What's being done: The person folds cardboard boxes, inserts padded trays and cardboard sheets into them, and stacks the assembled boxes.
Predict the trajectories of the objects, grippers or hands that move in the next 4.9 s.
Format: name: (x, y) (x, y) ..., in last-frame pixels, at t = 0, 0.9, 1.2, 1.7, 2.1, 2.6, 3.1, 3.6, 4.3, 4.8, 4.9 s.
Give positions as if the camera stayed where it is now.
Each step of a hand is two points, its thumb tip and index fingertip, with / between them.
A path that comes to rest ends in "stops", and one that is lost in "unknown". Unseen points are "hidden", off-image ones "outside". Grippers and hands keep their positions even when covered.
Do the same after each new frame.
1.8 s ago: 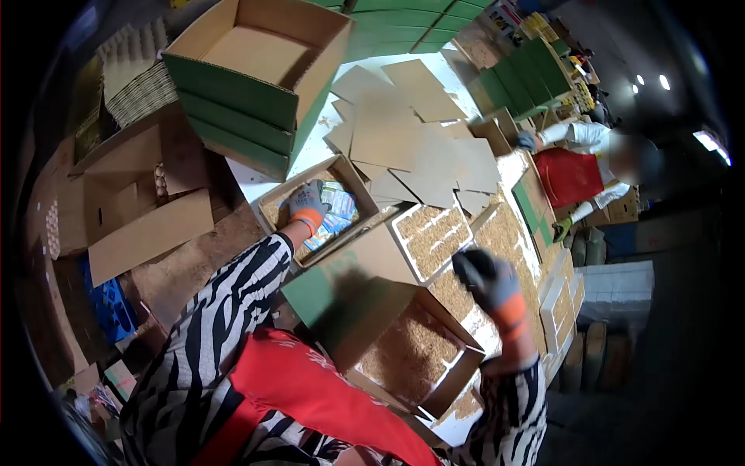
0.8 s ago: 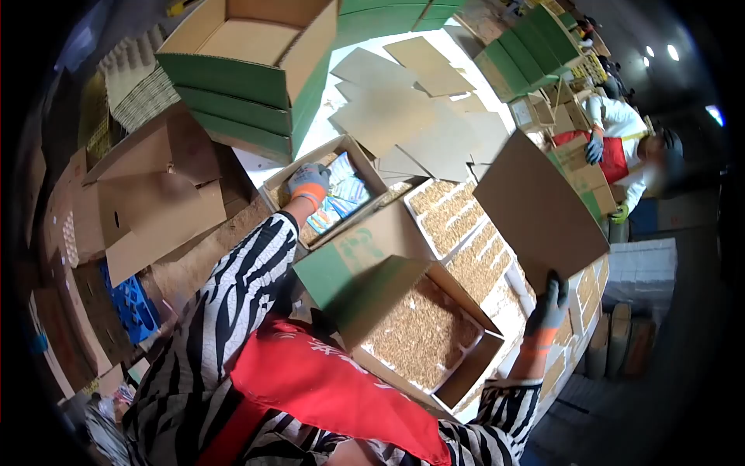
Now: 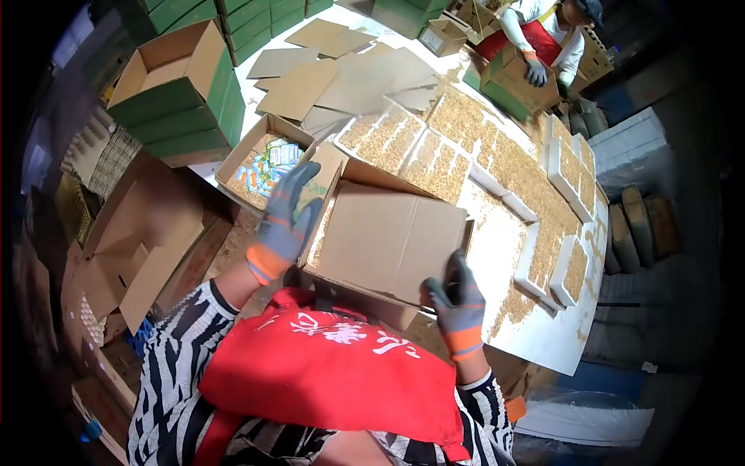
green and brown cardboard box: (382, 250) (376, 240) (390, 232) (264, 20) (157, 69) (155, 56) stops
green and brown cardboard box: (326, 181) (326, 181) (326, 181) (326, 181) (326, 181) (359, 231) (403, 219) (402, 238) (385, 230) (373, 241) (369, 253)
flat cardboard sheet: (388, 242) (389, 239) (396, 231) (255, 15) (156, 59) (144, 41) stops
left hand: (323, 209)/(319, 173) (350, 235)/(327, 204) (350, 215)/(331, 185) (97, 123)/(99, 115) (122, 136)/(125, 127) (326, 231)/(325, 191) (357, 174)/(348, 126) (356, 215)/(358, 210) (388, 241)/(375, 228) (351, 202)/(322, 152) (344, 196)/(319, 165)
right hand: (437, 286)/(459, 259) (413, 258)/(428, 243) (442, 247)/(436, 238) (304, 35)/(287, 40) (195, 45)/(199, 53) (435, 247)/(450, 251) (477, 263)/(484, 249) (424, 248)/(465, 187) (421, 307)/(417, 267) (412, 277)/(420, 245) (447, 266)/(445, 246)

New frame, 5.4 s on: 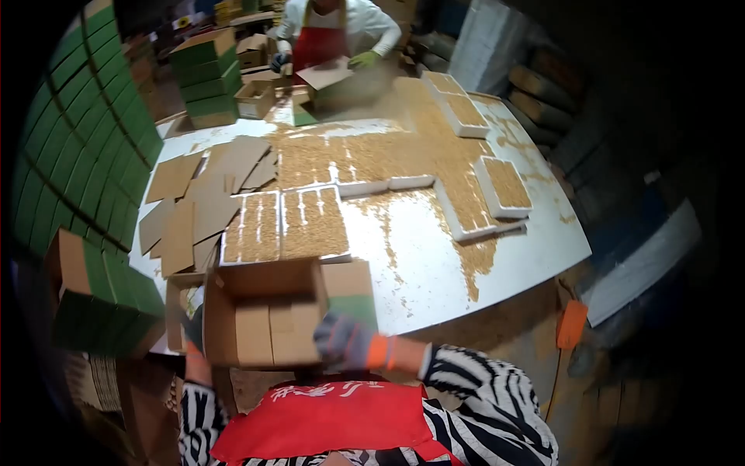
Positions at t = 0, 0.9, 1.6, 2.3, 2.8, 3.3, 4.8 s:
green and brown cardboard box: (265, 312) (261, 322) (289, 307) (289, 324) (286, 313) stops
white foam tray of husks: (503, 186) (496, 196) (438, 212) (287, 320) (288, 321) (288, 321) hidden
flat cardboard sheet: hidden hidden hidden hidden (188, 208) (188, 208) (255, 316)
left hand: (189, 305)/(201, 294) (208, 315)/(197, 313) (230, 295)/(218, 287) (234, 290)/(235, 279) (205, 310)/(196, 305) (190, 311)/(184, 316) (245, 319)/(225, 301)
right hand: (325, 364)/(321, 351) (487, 231)/(495, 224) (487, 232)/(474, 221) (323, 317)/(328, 280) (315, 289)/(317, 283) (239, 221)/(228, 208) (313, 336)/(294, 316)

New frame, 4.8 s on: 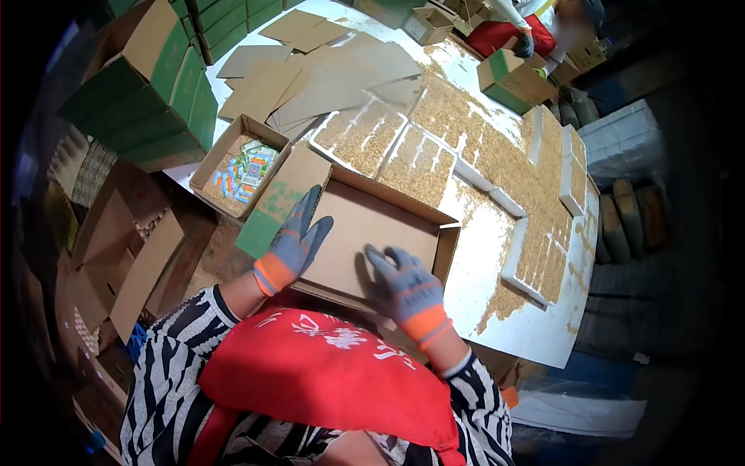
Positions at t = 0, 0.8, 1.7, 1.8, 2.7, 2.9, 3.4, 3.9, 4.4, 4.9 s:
green and brown cardboard box: (372, 245) (373, 246) (113, 39) (111, 38) stops
green and brown cardboard box: (285, 204) (285, 204) (285, 204) (285, 204) (362, 227) (370, 232) (336, 255) (354, 250) (339, 237) (323, 244)
flat cardboard sheet: (370, 242) (375, 250) (91, 37) (89, 37) hidden hidden hidden hidden hidden hidden
left hand: (325, 222)/(317, 190) (343, 239)/(316, 201) (80, 118)/(81, 109) (81, 117)/(81, 109) (324, 220)/(312, 177) (329, 197)/(328, 162) (315, 231)/(319, 218) (275, 194)/(267, 164) (327, 214)/(315, 225) (292, 214)/(271, 186)
right hand: (381, 285)/(378, 255) (413, 260)/(422, 244) (136, 16)/(142, 24) (136, 16)/(142, 26) (442, 263)/(443, 255) (465, 259)/(472, 246) (373, 297)/(404, 255) (424, 354)/(439, 357) (382, 282)/(385, 246) (437, 241)/(433, 229)

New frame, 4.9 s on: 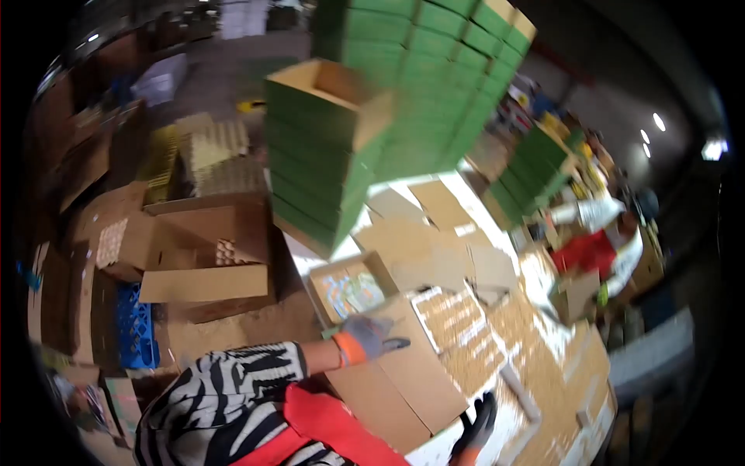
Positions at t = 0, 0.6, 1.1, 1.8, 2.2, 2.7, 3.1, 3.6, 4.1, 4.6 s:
green and brown cardboard box: (396, 379) (410, 379) (404, 377) (407, 368) (395, 382) (405, 377) (405, 377) (405, 377) (405, 377) (416, 378)
white foam tray of husks: (538, 455) (538, 455) (532, 454) (507, 436) (434, 401) (408, 402) (402, 431) (402, 431) (402, 431) hidden
flat cardboard sheet: hidden hidden hidden hidden (435, 268) (435, 268) (430, 270) (475, 303) (423, 363) (405, 376)
left hand: (393, 349)/(389, 322) (383, 332)/(392, 313) (381, 332)/(388, 324) (384, 329)/(381, 308) (400, 332)/(405, 322) (367, 294)/(358, 284) (354, 295)/(347, 285) (344, 281)/(340, 281) (400, 343)/(409, 334) (391, 333)/(397, 330)
right hand: (479, 407)/(477, 400) (424, 445)/(430, 426) outside/(513, 465) outside/(518, 460) (472, 441)/(499, 421) (428, 417)/(447, 415) (451, 294)/(453, 266) (498, 320)/(494, 307) (459, 416)/(460, 395) (414, 412)/(413, 399)

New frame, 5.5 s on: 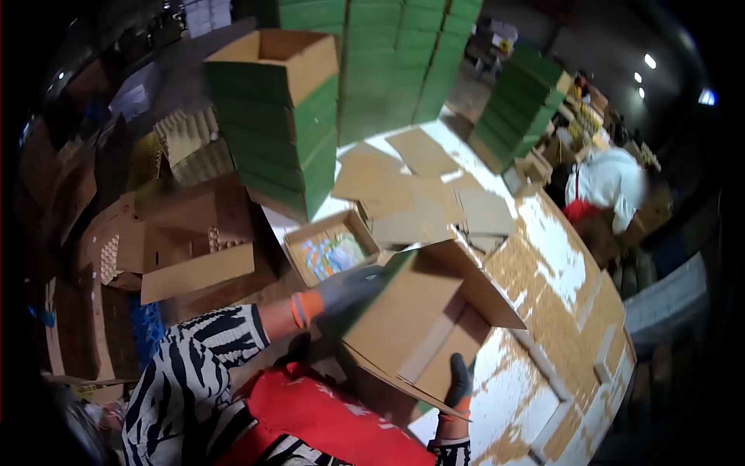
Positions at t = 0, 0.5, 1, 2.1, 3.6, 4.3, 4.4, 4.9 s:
green and brown cardboard box: (425, 326) (376, 46) (275, 45) stops
green and brown cardboard box: (354, 292) (354, 292) (354, 292) (434, 366) (393, 350) (394, 344) (357, 321) (334, 307)
flat cardboard sheet: (419, 332) (422, 43) hidden hidden hidden hidden hidden hidden
left hand: (370, 289)/(374, 268) (212, 80)/(228, 79) (213, 93)/(213, 84) (393, 322)/(406, 307) (396, 308)/(385, 267) (372, 270)/(377, 257) (341, 257)/(347, 246) (324, 237)/(330, 233)
right hand: (456, 355)/(458, 341) (402, 86)/(386, 80) (327, 93)/(338, 93) (495, 401)/(527, 394) (411, 395)/(425, 377) (413, 421)/(431, 396) (485, 421)/(507, 410) (523, 453)/(531, 454)

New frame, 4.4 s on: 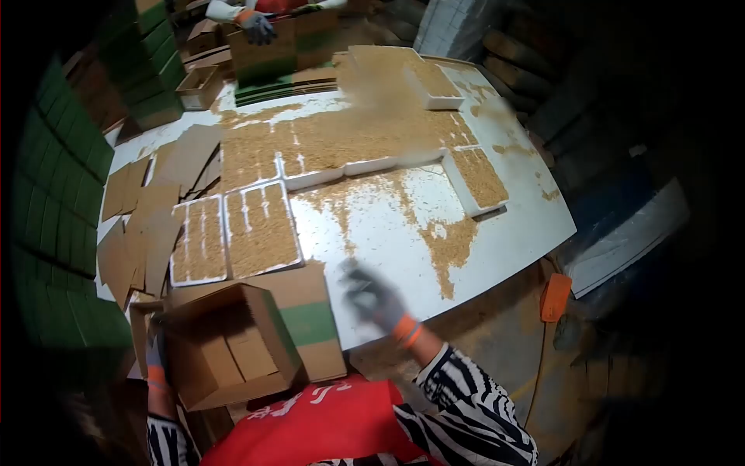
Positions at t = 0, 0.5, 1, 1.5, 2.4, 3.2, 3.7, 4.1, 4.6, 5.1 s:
green and brown cardboard box: (227, 346) (211, 359) (209, 346) (227, 341) (229, 347) (229, 347) (229, 347) (235, 335) (233, 333) (249, 329)
white foam tray of husks: (475, 179) (470, 192) (413, 301) (337, 286) (240, 338) (257, 345) (257, 345) hidden hidden hidden
flat cardboard sheet: (158, 247) (158, 247) (158, 247) (158, 247) (158, 247) (150, 251) (133, 276) (209, 351) (209, 355) (234, 348)
left hand: (162, 339)/(156, 326) (142, 347)/(143, 338) (140, 335)/(140, 328) (166, 327)/(159, 314) (164, 330)/(152, 335) (148, 346)/(156, 348) (171, 364)/(165, 351) (164, 364)/(161, 347) (161, 360)/(167, 340) (202, 366)/(182, 346)
right hand: (358, 300)/(361, 267) (468, 233)/(476, 225) (449, 319)/(454, 308) (409, 309)/(395, 289) (246, 339)/(265, 324) (169, 262)/(154, 248) (154, 279)/(134, 275) (239, 387)/(224, 377) (251, 351)/(222, 333) (264, 331)/(273, 308)

